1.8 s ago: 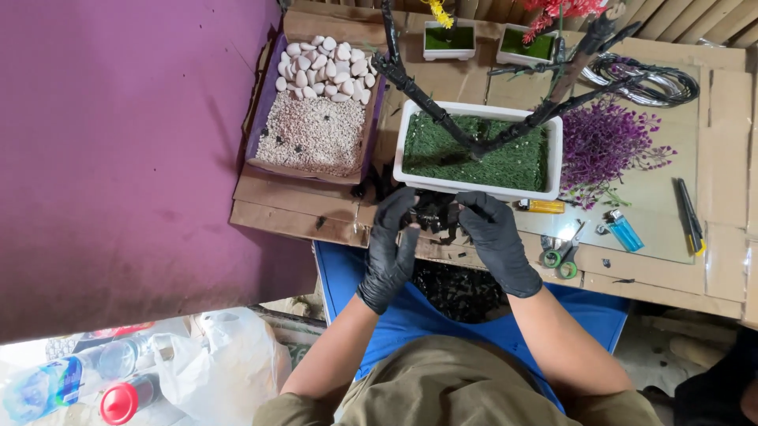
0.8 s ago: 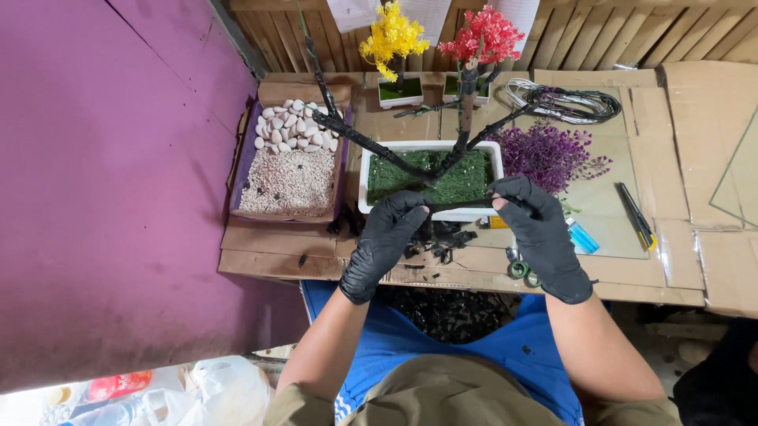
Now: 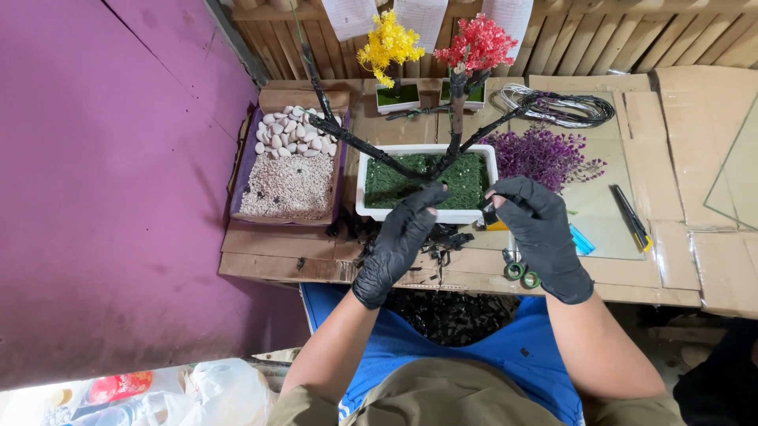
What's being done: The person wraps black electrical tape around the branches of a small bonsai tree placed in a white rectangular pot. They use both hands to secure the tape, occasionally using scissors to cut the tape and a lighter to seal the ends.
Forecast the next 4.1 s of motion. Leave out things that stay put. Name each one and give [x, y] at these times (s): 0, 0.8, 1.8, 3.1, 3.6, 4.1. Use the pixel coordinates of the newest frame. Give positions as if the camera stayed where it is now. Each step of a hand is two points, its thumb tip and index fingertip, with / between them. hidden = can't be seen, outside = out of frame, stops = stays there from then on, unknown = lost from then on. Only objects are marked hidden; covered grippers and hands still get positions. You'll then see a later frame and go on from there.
black tape strip: [489, 213] [474, 203] [470, 216] [456, 179] [451, 151] [459, 145]
left hand: [438, 210]/[448, 186] [481, 225]/[483, 193] [425, 208]/[425, 202] [455, 175]/[455, 168] [435, 137]/[439, 135] [450, 131]/[448, 125]
right hand: [487, 200]/[489, 194] [488, 194]/[489, 186] [512, 225]/[511, 205] [457, 188]/[460, 170] [461, 165]/[471, 155] [462, 164]/[476, 158]

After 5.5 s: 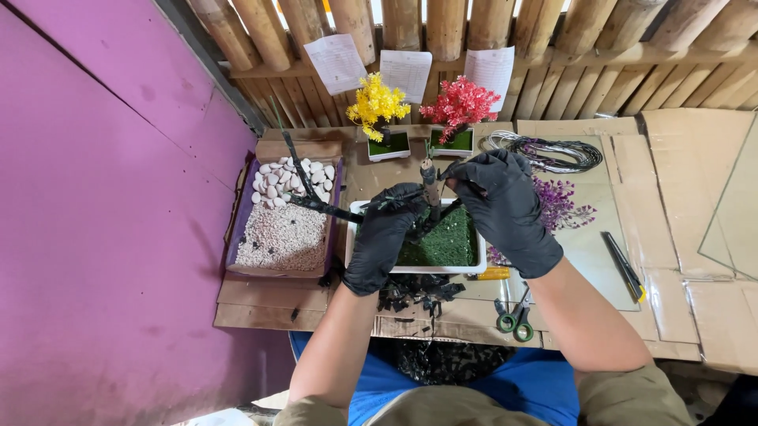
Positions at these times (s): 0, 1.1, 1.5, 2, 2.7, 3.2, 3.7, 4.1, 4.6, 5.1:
black tape strip: [439, 181] [426, 177] [439, 159] [430, 172] [423, 189] [420, 185] [414, 180] [418, 180] [429, 177] [453, 172]
left hand: [422, 203]/[424, 191] [429, 201]/[430, 188] [437, 189]/[435, 183] [426, 202]/[432, 188] [428, 199]/[437, 189] [438, 189]/[444, 192] [434, 192]/[441, 190] [430, 194]/[438, 190] [429, 193]/[436, 186] [427, 199]/[432, 190]
right hand: [450, 177]/[446, 177] [429, 180]/[412, 164] [436, 112]/[430, 103] [379, 162]/[401, 154] [410, 201]/[411, 194] [415, 178]/[410, 179] [418, 183]/[408, 181] [418, 188]/[407, 179] [419, 178]/[404, 164] [462, 173]/[451, 156]

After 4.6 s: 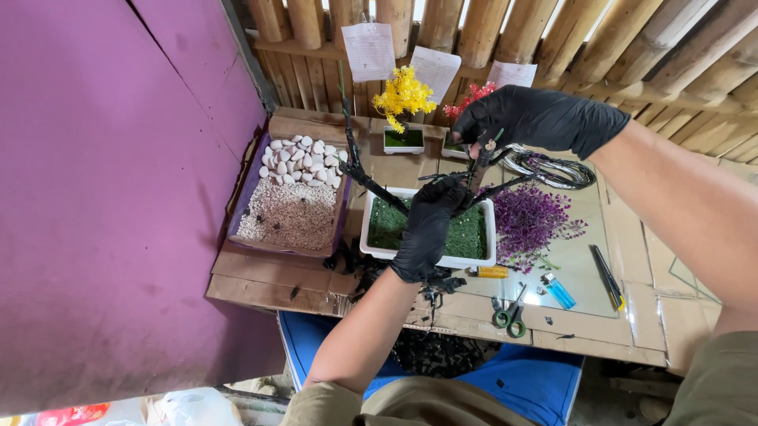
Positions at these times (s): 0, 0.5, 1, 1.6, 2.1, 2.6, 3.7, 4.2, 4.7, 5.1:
black tape strip: [471, 166] [494, 165] [498, 185] [501, 187] [466, 192] [478, 177] [480, 207] [461, 210] [453, 204] hidden
left hand: [462, 183]/[468, 178] [459, 189]/[464, 181] [461, 191]/[465, 181] [460, 195]/[461, 180] [452, 196]/[455, 178] [469, 198]/[467, 189] [459, 184]/[464, 186] [452, 178]/[458, 185] [465, 186]/[459, 180] [461, 199]/[455, 191]
right hand: [473, 162]/[458, 148] [511, 163]/[500, 147] [514, 192]/[521, 176] [524, 190]/[531, 177] [495, 215]/[484, 188] [490, 195]/[493, 165] [485, 235]/[491, 219] [454, 226]/[461, 208] [448, 219]/[455, 198] [444, 222]/[458, 199]

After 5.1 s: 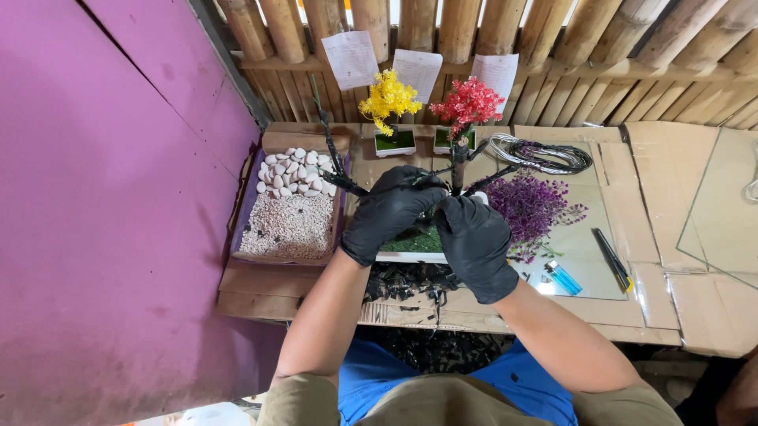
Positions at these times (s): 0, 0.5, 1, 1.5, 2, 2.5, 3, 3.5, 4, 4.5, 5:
black tape strip: hidden hidden hidden [442, 208] [464, 204] [446, 159] [458, 149] [462, 137] [461, 156] [471, 158] [467, 161]
left hand: [447, 192]/[441, 185] [441, 191]/[435, 186] [442, 191]/[442, 180] [450, 191]/[440, 167] [450, 161]/[445, 155] [441, 159]/[441, 149] [457, 137]/[456, 124] [472, 125]/[471, 119] [436, 166]/[440, 158] [463, 191]/[451, 178] [459, 195]/[441, 178]
right hand: [435, 217]/[446, 192] [426, 216]/[442, 192] [432, 207]/[427, 196] [442, 235]/[440, 212] [479, 234]/[482, 214] [475, 232]/[477, 215] [484, 167]/[477, 158] [476, 151]/[480, 140] [478, 149]/[471, 139] [483, 153]/[481, 142] [476, 154]/[470, 141]

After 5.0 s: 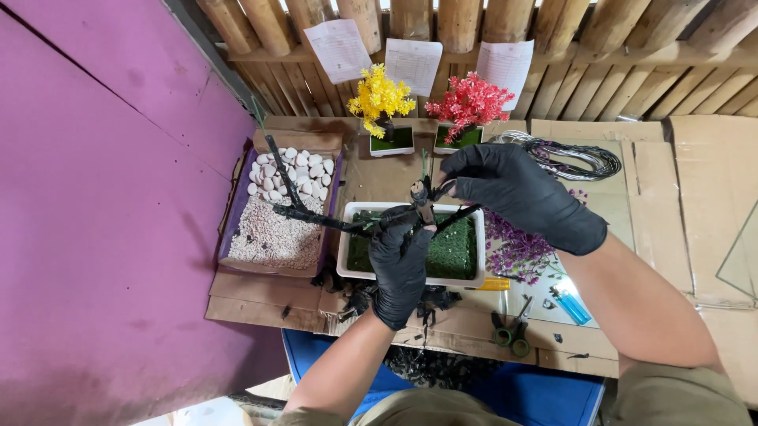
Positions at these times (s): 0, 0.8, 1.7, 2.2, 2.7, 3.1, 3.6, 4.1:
black tape strip: [442, 189] [444, 187] [442, 187] [446, 184] [444, 187] [436, 186] [453, 203] [451, 218]
right hand: [446, 189]/[441, 172] [449, 186]/[437, 172] [450, 180]/[443, 168] [451, 168]/[448, 168] [452, 180]/[448, 173] [443, 181]/[441, 180] [471, 203]/[462, 194] [464, 223]/[471, 223]

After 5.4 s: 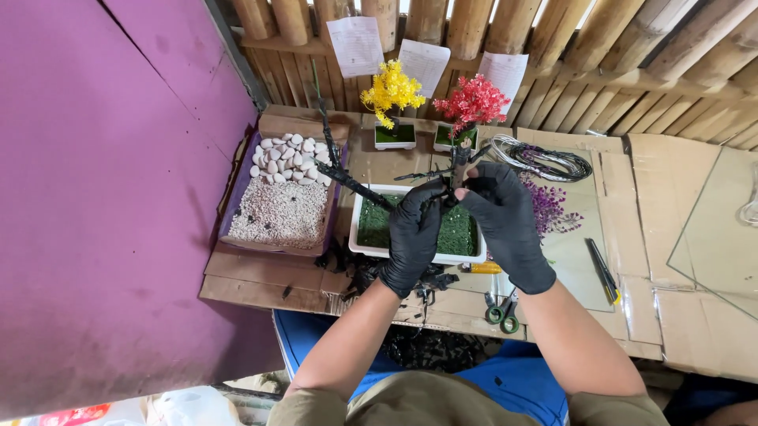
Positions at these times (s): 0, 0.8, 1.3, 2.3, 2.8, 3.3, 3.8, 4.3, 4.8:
black tape strip: [456, 186] [480, 158] [454, 148] [493, 284] [477, 317] [470, 347] [459, 332] [460, 268] [437, 242]
left hand: [441, 199]/[439, 182] [433, 188]/[438, 177] [428, 195]/[437, 183] [486, 274]/[488, 266] [479, 307]/[482, 301] [476, 349]/[474, 347] [455, 315]/[457, 314] [450, 258]/[453, 257] [389, 240]/[396, 240]
right hand: [453, 187]/[468, 171] [488, 159]/[489, 152] [481, 116]/[467, 116] [508, 284]/[492, 275] [482, 327]/[475, 321] [466, 350]/[464, 346] [462, 328]/[461, 318] [473, 272]/[471, 273] [486, 245]/[484, 248]

